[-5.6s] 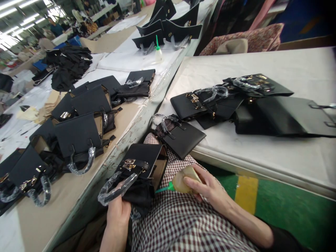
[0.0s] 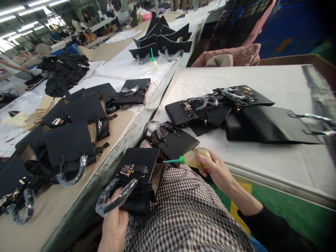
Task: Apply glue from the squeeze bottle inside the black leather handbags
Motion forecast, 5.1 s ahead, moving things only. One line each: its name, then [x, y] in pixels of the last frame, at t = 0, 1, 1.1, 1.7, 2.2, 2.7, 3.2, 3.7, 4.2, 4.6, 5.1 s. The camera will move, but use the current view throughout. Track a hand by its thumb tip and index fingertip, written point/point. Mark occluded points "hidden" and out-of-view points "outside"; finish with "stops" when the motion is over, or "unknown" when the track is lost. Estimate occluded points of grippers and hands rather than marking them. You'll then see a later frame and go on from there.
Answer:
glue squeeze bottle with green nozzle: [196, 158] [186, 166] [188, 166] [196, 161] [188, 168] [187, 167] [189, 173] [189, 166] [188, 166] [193, 164] [214, 157]
right hand: [196, 155]/[195, 154] [188, 166]/[184, 156] [190, 165]/[185, 156] [198, 154]/[197, 159] [188, 161]/[187, 165] [186, 161]/[188, 166] [189, 171]/[187, 165] [188, 166]/[192, 160] [188, 167]/[191, 160] [193, 164]/[198, 157] [217, 157]/[214, 150]

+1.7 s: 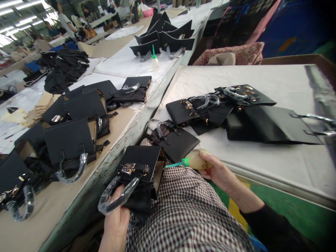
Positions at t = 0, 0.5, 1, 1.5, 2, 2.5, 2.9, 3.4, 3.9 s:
glue squeeze bottle with green nozzle: [197, 160] [190, 167] [188, 166] [190, 172] [190, 165] [189, 165] [194, 162] [216, 156] [195, 160]
right hand: [200, 153]/[198, 158] [190, 159]/[188, 164] [188, 160]/[189, 165] [190, 170]/[189, 164] [190, 165]/[193, 159] [189, 166]/[192, 159] [194, 162]/[199, 156] [220, 156]/[216, 149] [196, 157]/[197, 160]

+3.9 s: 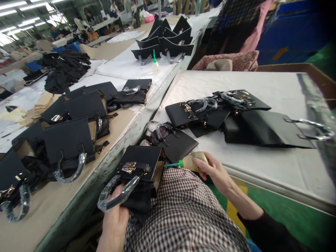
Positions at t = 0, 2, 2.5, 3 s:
glue squeeze bottle with green nozzle: [194, 162] [229, 163] [225, 162] [222, 162]
black leather handbag: [138, 175] hidden [117, 92] [129, 95]
right hand: [194, 159]/[195, 161] [241, 156]/[226, 158] unknown

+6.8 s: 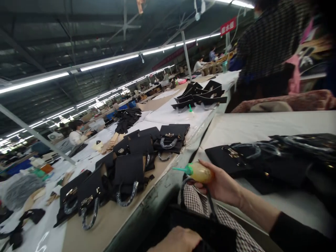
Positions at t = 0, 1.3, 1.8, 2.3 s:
glue squeeze bottle with green nozzle: [199, 172] outside outside outside
black leather handbag: [202, 228] [225, 240] outside outside
left hand: outside [224, 243]/[220, 228] outside outside
right hand: [199, 163]/[191, 172] [281, 224]/[260, 231] outside outside

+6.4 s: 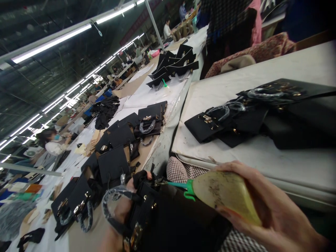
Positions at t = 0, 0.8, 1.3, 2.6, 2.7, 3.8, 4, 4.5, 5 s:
glue squeeze bottle with green nozzle: [223, 194] [230, 169] [227, 170] [242, 192] [244, 195] [234, 173] [233, 175] [223, 176] [229, 183]
black leather handbag: [168, 220] [178, 208] [179, 210] [180, 213] [180, 214] [174, 201] [173, 199] [178, 211] [178, 213]
left hand: [144, 177]/[152, 178] [175, 171]/[177, 166] [176, 176]/[176, 169] stops
right hand: [220, 205]/[220, 169] [229, 165]/[225, 162] [227, 164]/[224, 167] [240, 202]/[227, 180] [243, 205]/[229, 182] [229, 177]/[230, 162] [228, 178]/[228, 165] [218, 178]/[216, 167] [224, 183]/[225, 175]

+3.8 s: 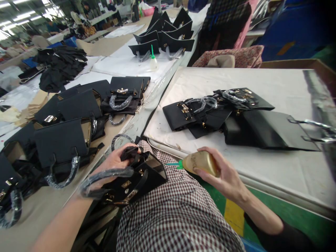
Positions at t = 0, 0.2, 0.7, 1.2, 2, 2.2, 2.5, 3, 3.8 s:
glue squeeze bottle with green nozzle: [200, 164] [198, 165] [188, 164] [192, 171] [196, 181] [197, 189] [200, 201] [195, 183] [198, 183]
black leather handbag: [136, 191] [135, 190] [139, 203] [139, 205] [139, 208] [138, 209] [138, 210] [140, 209] [139, 205]
right hand: [195, 167]/[199, 153] [194, 167]/[196, 155] [184, 167]/[184, 156] [188, 171]/[189, 164] [193, 178]/[194, 178] [196, 185]/[193, 185] [200, 195]/[193, 192] [189, 183]/[193, 181] [194, 180]/[194, 180]

